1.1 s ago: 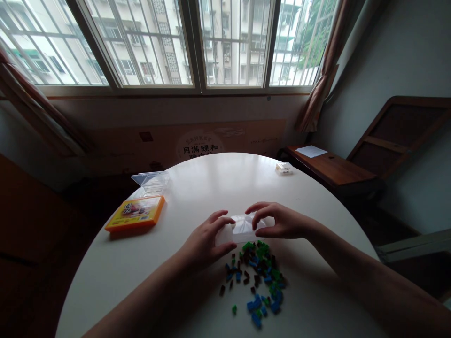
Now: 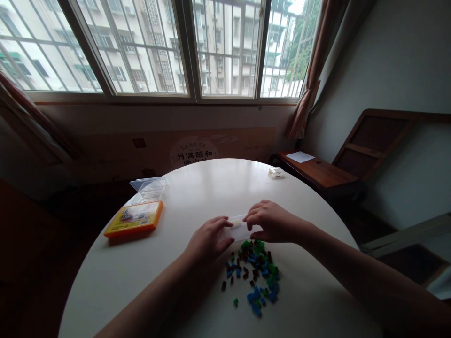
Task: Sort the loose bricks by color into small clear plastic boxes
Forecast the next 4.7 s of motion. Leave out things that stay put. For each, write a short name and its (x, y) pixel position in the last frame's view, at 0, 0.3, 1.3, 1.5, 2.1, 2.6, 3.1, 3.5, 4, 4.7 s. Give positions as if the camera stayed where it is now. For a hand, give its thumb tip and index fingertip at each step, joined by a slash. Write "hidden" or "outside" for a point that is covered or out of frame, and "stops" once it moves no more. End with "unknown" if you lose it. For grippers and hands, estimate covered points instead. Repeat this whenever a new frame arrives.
clear plastic box with pale yellow bricks: (240, 228) (240, 226) (284, 184) (283, 183) hidden hidden (281, 183) (285, 182) stops
left hand: (231, 240)/(233, 227) (226, 223)/(223, 207) (210, 209)/(216, 206) (210, 210)/(216, 207) (213, 210)/(217, 208) (212, 210)/(215, 207) (221, 216)/(221, 222) (222, 211)/(222, 218) (224, 216)/(224, 220) (176, 184)/(178, 183)
right hand: (253, 239)/(250, 234) (251, 236)/(243, 232) (285, 186)/(286, 180) (283, 184)/(283, 179) unknown

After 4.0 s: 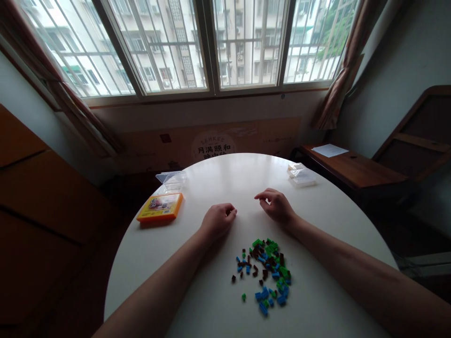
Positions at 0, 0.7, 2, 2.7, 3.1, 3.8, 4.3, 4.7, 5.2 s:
clear plastic box with open hinged lid: (172, 179) (172, 179) (174, 167) (244, 202) (247, 213) (252, 214) (254, 222) stops
left hand: (236, 211)/(237, 215) (192, 178)/(194, 177) (166, 156)/(167, 156) (236, 190)/(239, 188) (243, 197)/(245, 194) (236, 241)/(236, 245) (234, 248)/(232, 251) (235, 249)/(231, 253) (239, 261)/(227, 262)
right hand: (262, 200)/(255, 199) (266, 196)/(259, 195) (266, 195)/(260, 194) (261, 210)/(254, 201) (258, 219)/(251, 199) (262, 223)/(254, 198) (262, 223)/(256, 199) (263, 224)/(253, 203) (266, 230)/(254, 210)

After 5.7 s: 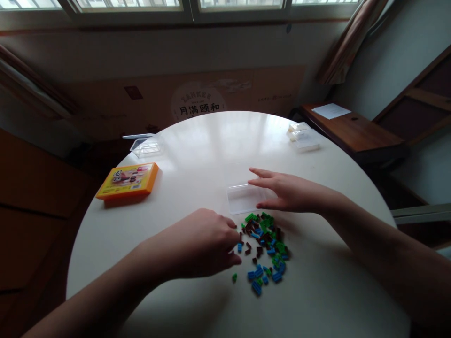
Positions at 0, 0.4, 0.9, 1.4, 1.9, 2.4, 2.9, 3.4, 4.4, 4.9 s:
left hand: (236, 260)/(223, 259) (275, 312)/(272, 288) (280, 316)/(266, 312) (277, 310)/(269, 312) (228, 190)/(229, 190) (236, 193)/(237, 193) (237, 194)/(237, 195) (228, 192)/(231, 191) (237, 198)/(237, 201) (238, 199)/(237, 202)

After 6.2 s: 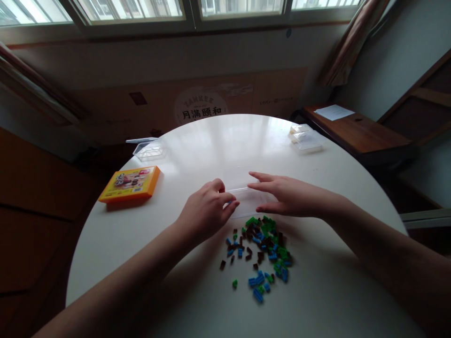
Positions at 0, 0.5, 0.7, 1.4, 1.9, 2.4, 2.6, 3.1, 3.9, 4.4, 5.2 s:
small blue brick: hidden hidden hidden hidden hidden hidden hidden hidden (261, 212) (251, 203) (249, 204)
left hand: (237, 203)/(235, 205) (234, 202)/(232, 199) (223, 197)/(228, 194) (221, 201)/(230, 200) (224, 205)/(233, 204) (226, 211)/(234, 215) (227, 219)/(232, 225) (233, 295)/(239, 311) (241, 288)/(235, 303) (232, 233)/(233, 237) (240, 211)/(242, 211)
right hand: (260, 212)/(246, 189) (259, 212)/(246, 189) (258, 212)/(245, 188) (259, 213)/(245, 189) (265, 211)/(250, 191) (264, 278)/(279, 290) (264, 274)/(278, 285) unknown

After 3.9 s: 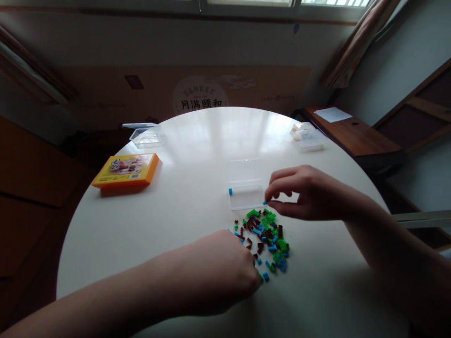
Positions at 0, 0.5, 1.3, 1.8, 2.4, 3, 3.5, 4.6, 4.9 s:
small blue brick: (265, 203) (252, 195) (250, 196) (248, 195) (233, 189) stops
left hand: (241, 275)/(235, 290) (235, 223)/(235, 226) (241, 202)/(242, 202) (223, 184)/(222, 187) (226, 189)/(230, 186) (229, 189)/(229, 191) stops
right hand: (274, 209)/(268, 210) (258, 196)/(255, 198) (259, 192)/(252, 194) (255, 195)/(249, 198) (240, 193)/(238, 199) stops

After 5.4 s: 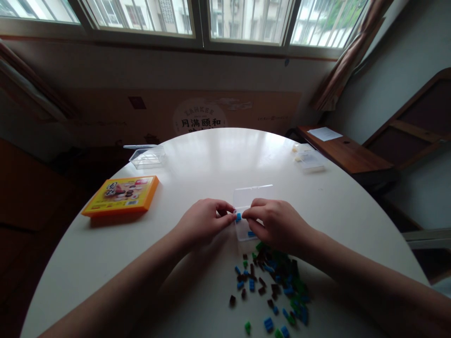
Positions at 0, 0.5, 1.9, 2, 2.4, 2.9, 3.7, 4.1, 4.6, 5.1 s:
small blue brick: (252, 234) (252, 234) (251, 222) (251, 221) (251, 222) (251, 220) (249, 221) (250, 222) (249, 219) (247, 217)
right hand: (250, 220)/(248, 227) (249, 220)/(248, 226) (260, 222)/(251, 225) (257, 222)/(251, 225) (256, 221)/(251, 224) (255, 218)/(250, 222) (256, 221)/(252, 224) (256, 219)/(250, 222) (252, 217)/(249, 219) (251, 217)/(249, 221)

